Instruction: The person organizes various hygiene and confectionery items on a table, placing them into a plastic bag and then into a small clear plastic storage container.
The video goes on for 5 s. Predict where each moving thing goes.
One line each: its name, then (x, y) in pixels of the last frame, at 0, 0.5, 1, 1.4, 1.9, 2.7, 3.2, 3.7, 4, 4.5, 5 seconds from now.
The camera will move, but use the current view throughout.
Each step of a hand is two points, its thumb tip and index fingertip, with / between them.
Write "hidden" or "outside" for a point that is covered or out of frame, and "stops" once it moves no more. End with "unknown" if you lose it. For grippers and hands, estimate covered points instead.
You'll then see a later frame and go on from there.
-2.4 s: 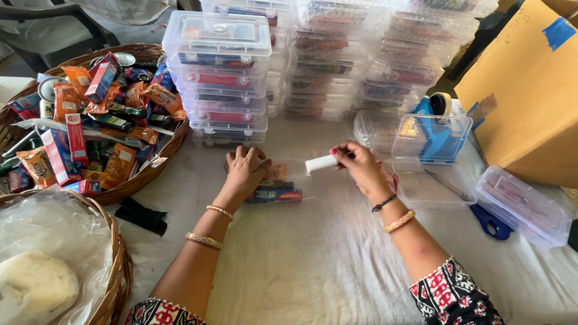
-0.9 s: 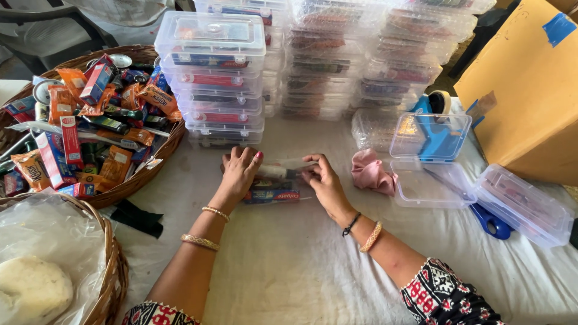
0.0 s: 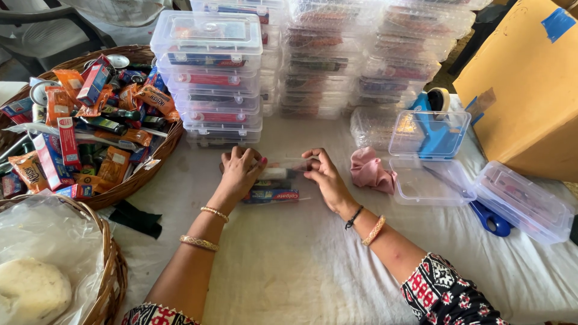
clear bag of toiletries: (274, 183) (284, 184) (265, 183) (265, 184) (269, 186) (270, 168) (252, 153) (304, 178) (304, 181) (313, 188) (314, 190)
clear plastic box with hinged lid: (432, 170) (432, 170) (432, 170) (432, 170) (429, 166) (342, 164) (329, 170) (315, 166) (315, 166) (311, 170) (311, 170)
left hand: (264, 161)/(258, 158) (284, 172)/(277, 155) (295, 186)/(287, 159) (304, 195)/(301, 165) (304, 217)/(304, 171) (273, 165)/(283, 151) (232, 132)/(253, 120) (333, 184)/(338, 155) (341, 202)/(345, 168) (305, 191)/(299, 169) (308, 195)/(308, 173)
right hand: (306, 176)/(304, 157) (309, 161)/(304, 153) (300, 178)/(298, 153) (425, 121)/(446, 104) (461, 135)/(461, 136) (372, 139)/(369, 141) (356, 148)/(353, 143) (339, 158)/(339, 142) (340, 157)/(340, 141) (337, 157)/(338, 142) (329, 165)/(334, 142)

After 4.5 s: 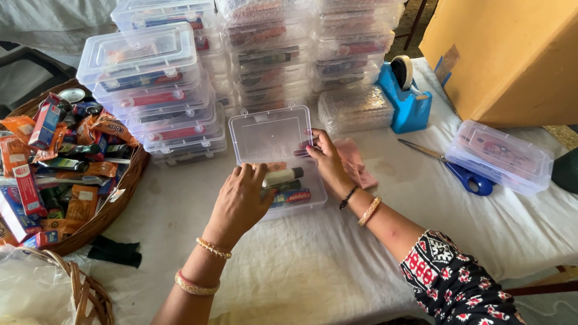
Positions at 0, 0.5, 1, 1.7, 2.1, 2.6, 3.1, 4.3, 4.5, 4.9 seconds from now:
small white bottle with dark cap: (284, 176) (284, 176) (284, 176) (284, 176) (284, 176) (284, 176) hidden (277, 173) (275, 159) (287, 148)
clear bag of toiletries: (280, 186) (282, 188) (279, 189) (279, 187) (278, 188) (278, 188) (278, 188) (275, 186) (271, 172) (281, 157)
clear plastic box with hinged lid: (278, 167) (277, 167) (275, 167) (275, 166) (273, 174) (278, 185) (278, 186) (278, 183) (273, 168) (283, 154)
left hand: (274, 191)/(263, 170) (278, 194)/(273, 171) (283, 198)/(286, 172) (286, 201)/(287, 179) (267, 195)/(268, 180) (268, 201)/(263, 161) (269, 224)/(268, 167) (263, 218)/(262, 157) (262, 206)/(251, 146) (261, 190)/(270, 160)
right hand: (306, 147)/(305, 131) (298, 157)/(300, 133) (298, 165)/(303, 137) (302, 163)/(302, 137) (311, 148)/(309, 137) (313, 204)/(316, 186) (309, 213)/(307, 191) (294, 172)/(302, 153) (299, 147)/(296, 134) (314, 136)/(302, 139)

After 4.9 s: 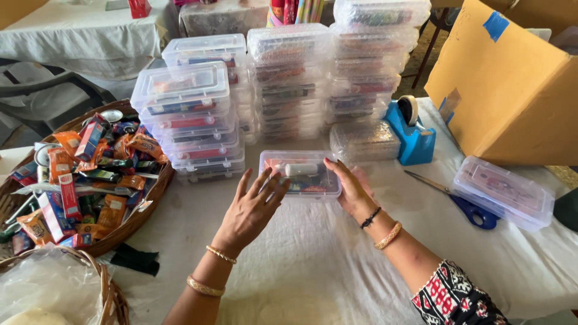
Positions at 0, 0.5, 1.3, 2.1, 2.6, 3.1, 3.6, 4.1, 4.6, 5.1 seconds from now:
clear bag of toiletries: (298, 178) (291, 173) (377, 130) stops
clear plastic box with hinged lid: (300, 175) (293, 171) (377, 129) stops
pink cloth: (362, 181) (351, 181) (386, 169) (393, 162) (381, 163) (340, 181) (344, 190) (355, 186) (360, 188) (352, 203)
left hand: (277, 207)/(288, 179) (275, 203)/(278, 178) (356, 154)/(365, 134) (326, 184)/(324, 157) (320, 231)/(310, 196) outside/(370, 312) (161, 127)/(160, 129) (139, 187)/(141, 172) (144, 189)/(137, 176) (129, 190)/(131, 179)
right hand: (329, 160)/(318, 162) (336, 160)/(334, 175) (322, 189)/(332, 195) (323, 189)/(332, 192) (323, 203)/(338, 196) (327, 204)/(343, 195) (324, 200)/(343, 195) (325, 204)/(344, 199) (325, 203)/(343, 198) (349, 206)/(340, 186)

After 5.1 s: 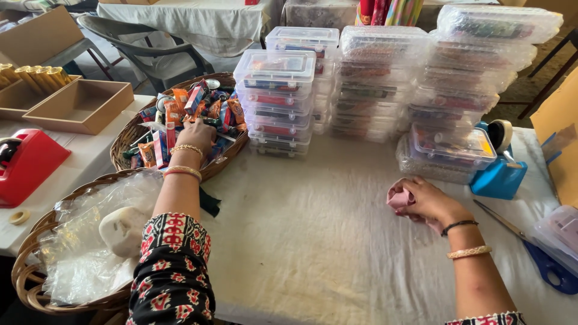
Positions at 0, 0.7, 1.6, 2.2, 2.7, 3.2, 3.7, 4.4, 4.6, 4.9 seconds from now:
pink cloth: (401, 198) (379, 175) (370, 204) (347, 197) (353, 206) (350, 207) (353, 204) (363, 198) (366, 195) (371, 194)
orange sachet: (193, 125) (326, 179) (340, 179) (328, 184) (311, 201) stops
small dark green bottle: hidden hidden hidden hidden hidden hidden (214, 102) (336, 182) (333, 181) (327, 186)
left hand: (211, 147)/(214, 139) (331, 175)/(338, 161) (330, 168)/(328, 165) (340, 187)/(344, 181) (292, 157)/(290, 157) (215, 125)/(212, 116) (228, 112)/(221, 109) (343, 185)/(344, 176) (328, 176)/(327, 168) (317, 176)/(315, 161)
right hand: (400, 214)/(396, 191) (377, 177)/(377, 167) (369, 190)/(368, 200) (358, 208)/(348, 183) (367, 206)/(356, 196) (361, 206)/(354, 195) (363, 206)/(357, 196) (355, 204)/(352, 206) (362, 199)/(363, 205) (374, 191)/(374, 187)

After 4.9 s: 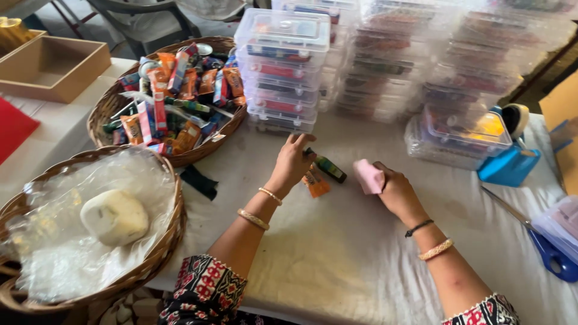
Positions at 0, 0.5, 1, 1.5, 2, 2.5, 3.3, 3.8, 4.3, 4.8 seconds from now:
pink cloth: (368, 176) (362, 180) (364, 182) (382, 166) (360, 186) (370, 185) (364, 188) (362, 192) stops
small Colgate toothpaste box: (147, 122) (147, 122) (211, 129) (284, 137) (339, 173) (289, 158) (285, 165) stops
small round tin: hidden hidden hidden hidden hidden hidden hidden hidden (155, 76) (200, 92)
left hand: (316, 156)/(314, 140) (248, 80)/(247, 78) (169, 108)/(162, 98) (277, 132)/(275, 124) (339, 164)/(335, 157) (272, 150)/(267, 148) (205, 83)/(199, 78) (166, 121)/(149, 112) (161, 87)/(148, 77) (169, 93)/(154, 68)
right hand: (372, 173)/(372, 169) (369, 189)/(362, 166) (376, 181)/(366, 170) (393, 161)/(383, 150) (357, 178)/(348, 184) (373, 180)/(367, 163) (371, 192)/(360, 175) (370, 195)/(360, 179) (372, 197)/(362, 180) (373, 198)/(363, 180)

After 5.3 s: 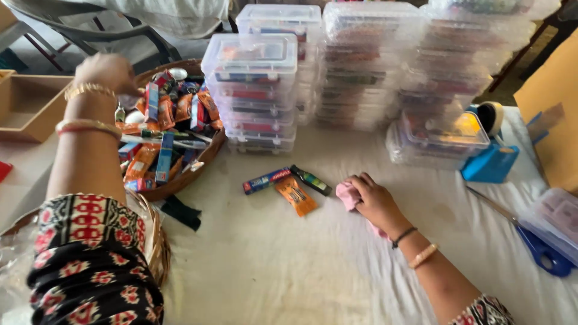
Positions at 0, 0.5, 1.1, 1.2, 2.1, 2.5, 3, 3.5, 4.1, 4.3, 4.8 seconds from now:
pink cloth: (349, 196) (374, 201) (374, 197) (371, 195) (374, 171) (377, 181) (383, 186) stops
small round tin: (226, 131) (310, 153) (358, 189) (357, 190) (334, 192) (327, 190) (311, 188) stops
smooth white stone: (84, 268) (84, 268) (84, 268) (84, 268) (84, 268) (84, 268) (84, 268) (84, 268) (103, 254) (106, 236) (85, 262)
empty clear plastic bag: hidden hidden hidden hidden hidden hidden hidden hidden (59, 256) outside (57, 248)
left hand: (139, 97)/(128, 88) (311, 163)/(326, 152) (363, 202)/(359, 176) (363, 204)/(360, 175) (328, 202)/(342, 191) (335, 206)/(342, 177) (221, 281)/(224, 279) (48, 263)/(23, 251) (35, 263)/(24, 270) outside (47, 293)/(27, 298)
right hand: (358, 200)/(348, 184) (357, 184)/(350, 175) (365, 171)/(357, 165) (364, 170)/(356, 166) (376, 186)/(377, 164) (396, 176)/(392, 167) (385, 180)/(395, 162) (252, 224)/(246, 202) (106, 289)/(86, 237) (97, 274)/(101, 217) (149, 195)/(143, 168)

